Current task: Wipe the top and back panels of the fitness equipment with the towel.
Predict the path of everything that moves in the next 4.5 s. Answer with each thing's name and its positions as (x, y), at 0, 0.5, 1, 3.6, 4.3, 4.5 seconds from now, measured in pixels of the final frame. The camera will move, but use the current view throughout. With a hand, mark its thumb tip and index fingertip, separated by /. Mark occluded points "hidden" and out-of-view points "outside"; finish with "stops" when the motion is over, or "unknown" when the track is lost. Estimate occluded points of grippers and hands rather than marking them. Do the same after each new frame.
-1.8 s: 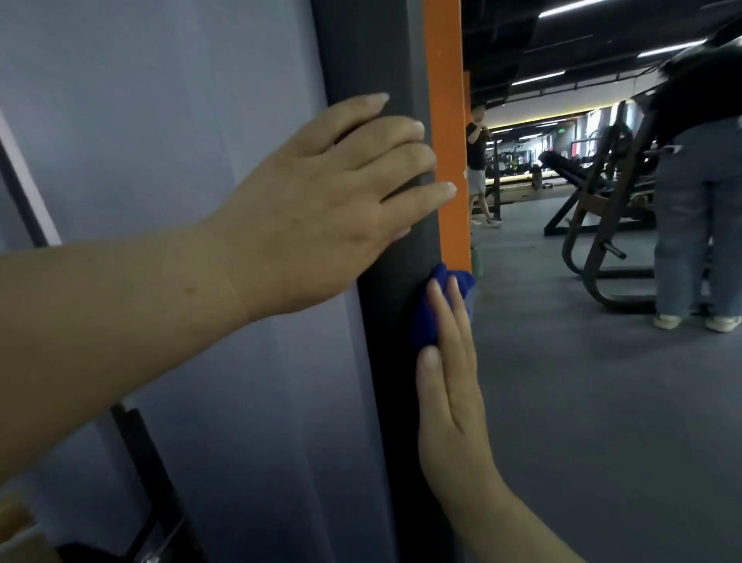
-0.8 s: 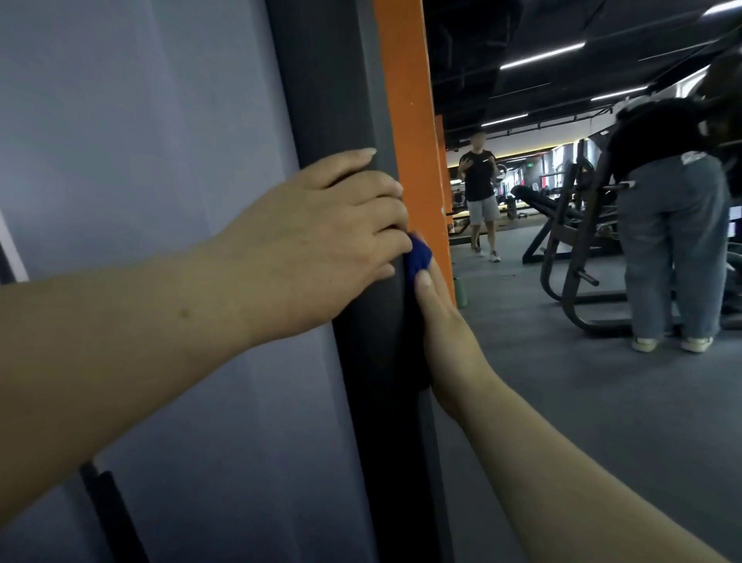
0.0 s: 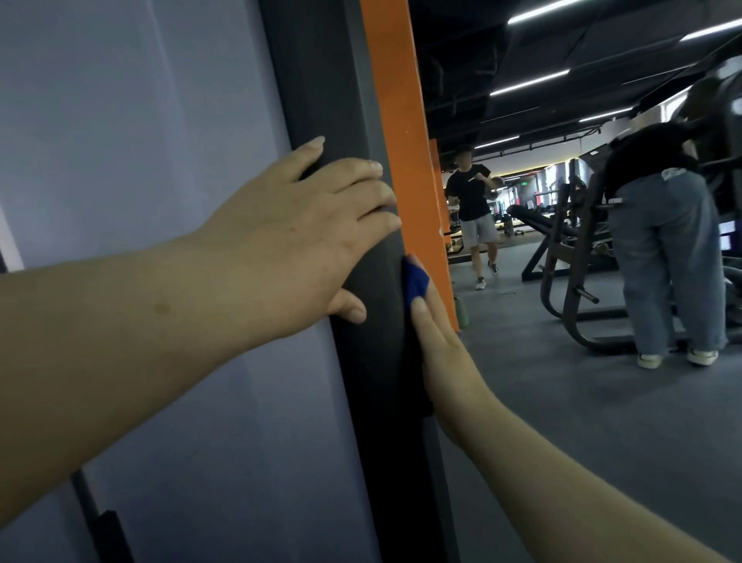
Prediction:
blue towel: (415, 284) (382, 224) (365, 146) outside outside outside
left hand: (377, 309)/(400, 201) (360, 260)/(328, 92) (315, 105)/outside outside outside outside
right hand: (413, 293)/(408, 252) (378, 247)/(374, 181) (356, 188)/(350, 110) outside outside outside

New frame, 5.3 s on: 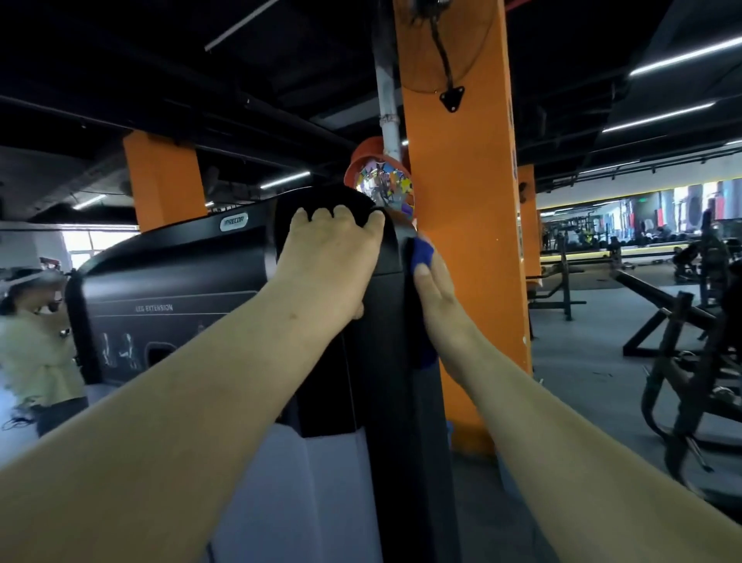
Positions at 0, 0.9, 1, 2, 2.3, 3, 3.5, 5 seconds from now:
blue towel: (422, 267) (321, 192) (314, 192) (287, 201) (269, 222) (241, 255) (194, 253) (167, 246)
left hand: (351, 306)/(375, 203) (301, 283)/(289, 197) (284, 273)/(272, 181) (236, 309)/(235, 229) (222, 296)/(219, 212) (223, 252)/(237, 223) (188, 245)/(207, 230) (154, 247)/(169, 249)
right hand: (415, 259)/(410, 233) (318, 188)/(306, 175) (304, 194)/(291, 184) (254, 213)/(265, 190) (228, 233)/(242, 202) (277, 219)/(269, 182) (213, 250)/(250, 211) (157, 311)/(208, 233)

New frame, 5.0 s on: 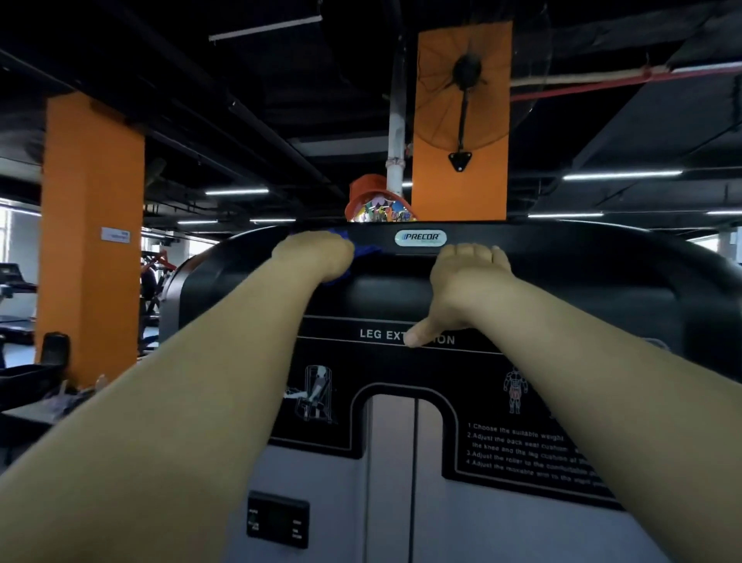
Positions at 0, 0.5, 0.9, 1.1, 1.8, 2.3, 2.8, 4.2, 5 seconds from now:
blue towel: (343, 253) (268, 273) (250, 258) (258, 243) (362, 233) (441, 231) (550, 224) (390, 246) (297, 286)
left hand: (334, 252)/(335, 257) (281, 288)/(279, 259) (252, 247)/(248, 225) (262, 232)/(254, 223) (360, 241)/(356, 211) (441, 246)/(430, 216) (563, 232)/(563, 213) (404, 247)/(390, 255) (328, 306)/(310, 269)
right hand: (402, 343)/(455, 250) (341, 355)/(380, 243) (351, 355)/(378, 247) (363, 353)/(408, 254) (425, 349)/(465, 237) (527, 353)/(570, 235) (578, 335)/(666, 222) (499, 385)/(543, 248) (389, 373)/(466, 268)

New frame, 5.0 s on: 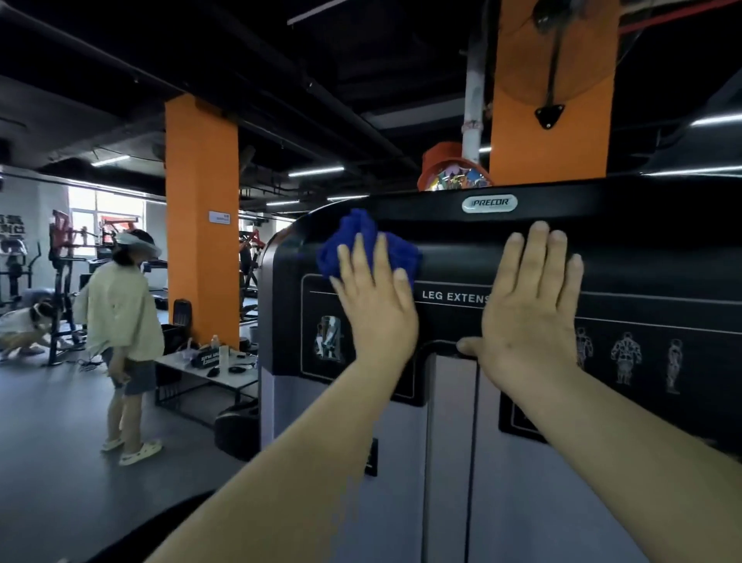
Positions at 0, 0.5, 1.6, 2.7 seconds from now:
blue towel: (368, 250) (579, 228) outside outside
left hand: (395, 268)/(379, 235) (616, 244)/(599, 213) outside outside
right hand: (451, 329)/(531, 228) (622, 298)/(725, 184) outside outside

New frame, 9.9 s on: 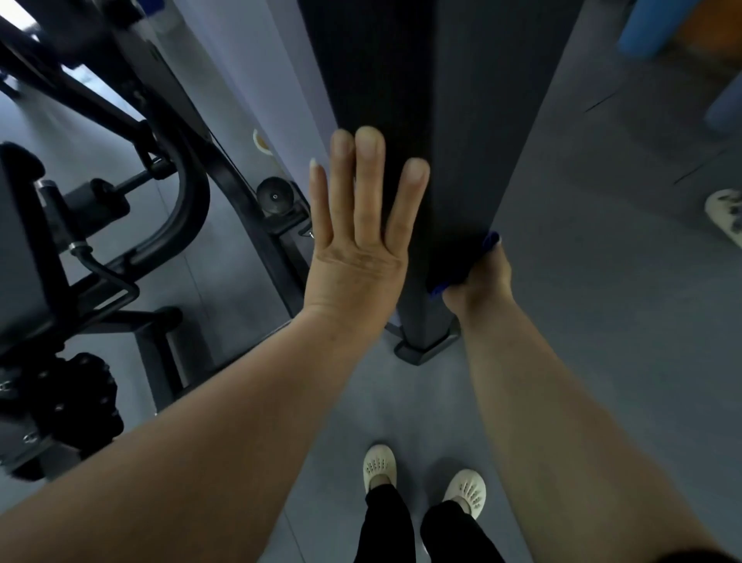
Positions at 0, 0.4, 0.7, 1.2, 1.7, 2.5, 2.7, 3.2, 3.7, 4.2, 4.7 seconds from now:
blue towel: (464, 267) (483, 164) outside hidden hidden hidden hidden hidden hidden hidden hidden
left hand: (382, 225)/(377, 155) (400, 211)/(406, 114) unknown
right hand: (479, 236)/(461, 232) (528, 120)/(527, 102) outside unknown

